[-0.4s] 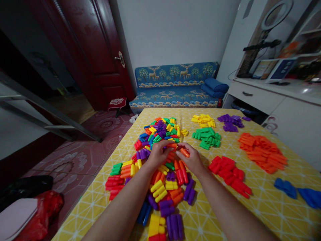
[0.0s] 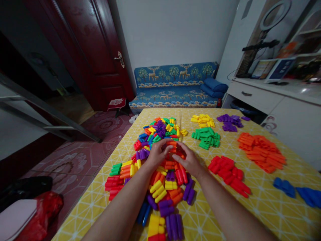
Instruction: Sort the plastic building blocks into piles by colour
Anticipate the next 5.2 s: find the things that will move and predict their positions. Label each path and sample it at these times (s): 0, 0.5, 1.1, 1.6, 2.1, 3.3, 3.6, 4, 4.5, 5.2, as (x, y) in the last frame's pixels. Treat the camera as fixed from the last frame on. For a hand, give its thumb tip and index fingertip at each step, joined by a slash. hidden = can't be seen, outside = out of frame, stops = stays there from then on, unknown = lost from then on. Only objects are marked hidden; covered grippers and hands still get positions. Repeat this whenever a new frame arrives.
bunch of orange building blocks: (175, 149) (175, 149) (188, 145) (181, 148) (180, 148) (242, 145) (242, 146) stops
row of orange building blocks: (171, 165) (171, 165) (184, 162) (182, 166) stops
green building block: (170, 164) (170, 164) (170, 164) (170, 164) (170, 164) (170, 164) (170, 164) (168, 160) (166, 157) (179, 147)
red building block: (181, 176) (181, 176) (181, 176) (181, 176) (181, 176) (181, 176) (181, 176) (177, 165) (178, 167) (180, 170)
left hand: (173, 146)/(174, 141) (173, 146)/(174, 146) (178, 167)/(184, 154) (177, 153)/(177, 153) (174, 148)/(174, 149) (174, 149)/(175, 151) (171, 147)/(174, 147) (167, 141)/(170, 140) (165, 138)/(170, 140) (173, 144)/(173, 145)
right hand: (174, 155)/(174, 143) (175, 153)/(175, 145) (190, 143)/(189, 142) (182, 147)/(183, 144) (177, 150)/(178, 142) (245, 155)/(234, 153) (224, 153)/(215, 150) (175, 171)/(172, 154) (173, 160)/(168, 151) (181, 147)/(181, 147)

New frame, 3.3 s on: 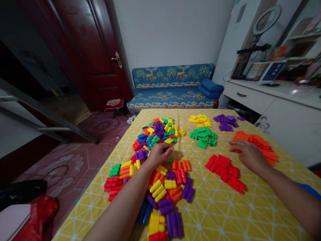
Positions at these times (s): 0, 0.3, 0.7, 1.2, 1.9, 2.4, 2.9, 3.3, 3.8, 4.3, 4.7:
row of orange building blocks: (182, 165) (182, 165) (182, 165) (182, 165) (182, 165) (182, 165) (182, 165) (178, 156) (175, 151) stops
green building block: (169, 160) (169, 160) (167, 158) (165, 157) (178, 146) (197, 144) (198, 142) hidden hidden hidden hidden
red building block: (181, 177) (181, 177) (176, 164) (177, 166) (179, 169) stops
left hand: (173, 149)/(174, 151) (170, 146)/(173, 147) (166, 141)/(168, 140) (164, 138)/(168, 140) (171, 144)/(172, 144) (167, 143)/(169, 141) (164, 149)/(172, 146) (164, 150)/(172, 148) (177, 153)/(178, 147) stops
right hand: (241, 154)/(230, 152) (221, 152)/(212, 149) (174, 170)/(171, 154) (172, 159)/(167, 151) (180, 147)/(180, 147) (195, 143)/(196, 139) (184, 146)/(183, 144) (176, 156)/(173, 151) (177, 148)/(175, 146) (176, 149)/(174, 153) (176, 149)/(173, 153)

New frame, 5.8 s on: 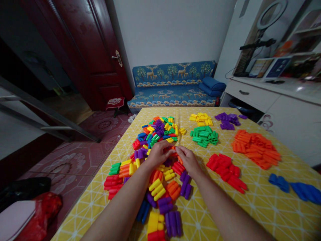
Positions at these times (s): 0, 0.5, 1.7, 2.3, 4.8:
row of orange building blocks: (176, 151) (176, 151) hidden (253, 140) hidden
left hand: (176, 150)/(176, 148) (176, 150)/(176, 148) (171, 148)/(175, 144) (171, 148)/(175, 144) (161, 140)/(165, 137)

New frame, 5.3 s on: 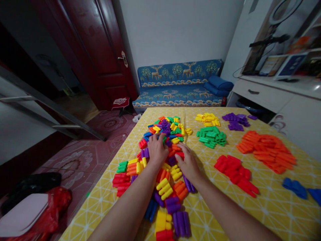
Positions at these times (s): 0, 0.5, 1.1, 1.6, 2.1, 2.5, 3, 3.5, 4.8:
green building block: (165, 139) (166, 141) (180, 144) (206, 136) (206, 135) hidden hidden hidden hidden
green building block: hidden hidden hidden (170, 151) (170, 148) (177, 147) (191, 140) (208, 133) hidden
blue building block: hidden hidden hidden hidden hidden hidden (177, 145) (179, 142) (315, 193)
left hand: (164, 145)/(165, 134) (166, 144)/(168, 136) (180, 146)/(181, 144) (172, 138)/(173, 137) (169, 135)/(171, 137) (175, 139)/(176, 139) (180, 148)/(180, 142) (179, 143)/(178, 136) (177, 143)/(178, 138)
right hand: (178, 154)/(176, 145) (178, 154)/(177, 147) (181, 150)/(181, 143) (203, 136)/(205, 135) (189, 141)/(190, 135) (177, 150)/(177, 143) (190, 141)/(194, 139) (194, 138)/(196, 133) (262, 191)/(256, 183)

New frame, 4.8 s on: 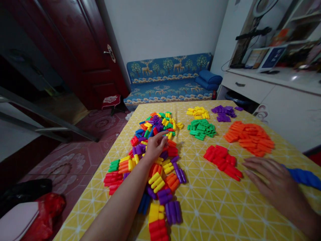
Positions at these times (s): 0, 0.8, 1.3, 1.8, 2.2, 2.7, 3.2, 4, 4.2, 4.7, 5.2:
blue building block: (286, 171) (277, 168) stops
bunch of purple building blocks: (179, 171) (173, 161) (169, 155) (170, 157) (170, 157) (179, 154) (177, 154) (176, 139) (174, 141) (170, 137) (172, 139)
left hand: (167, 137)/(169, 133) (161, 134)/(164, 131) (163, 134)/(165, 132) (163, 143)/(169, 137) (165, 147)/(170, 139) (176, 158)/(175, 150) (169, 148)/(173, 147) (171, 140)/(172, 136) (174, 145)/(173, 139) (168, 137)/(167, 136) (169, 145)/(173, 133)
right hand: (245, 174)/(240, 167) (167, 157)/(160, 147) (166, 144)/(166, 138) (172, 145)/(168, 138) (171, 149)/(165, 143) (178, 138)/(177, 137) (175, 139)/(174, 139) (182, 133)/(182, 134) (180, 134)/(181, 135) (174, 137)/(174, 134) (175, 143)/(170, 131)

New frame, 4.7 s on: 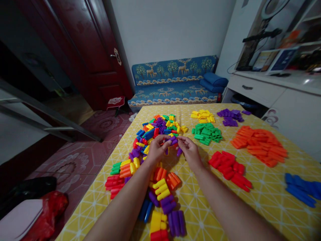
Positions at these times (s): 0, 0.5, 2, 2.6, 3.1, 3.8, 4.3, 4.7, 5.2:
bunch of purple building blocks: (174, 141) (176, 144) (176, 146) (175, 144) (179, 147) (177, 144) (208, 128) (230, 117) (230, 117)
left hand: (172, 141)/(171, 140) (172, 150)/(177, 137) (172, 143)/(172, 146) (172, 140)/(170, 148) (180, 150)/(179, 150) (173, 142)/(175, 142) (174, 146)/(177, 146) (174, 146)/(177, 146) (169, 140)/(172, 139)
right hand: (178, 141)/(178, 138) (178, 147)/(175, 135) (175, 144)/(173, 140) (181, 139)/(179, 138) (180, 141)/(180, 134) (175, 144)/(172, 138) unknown

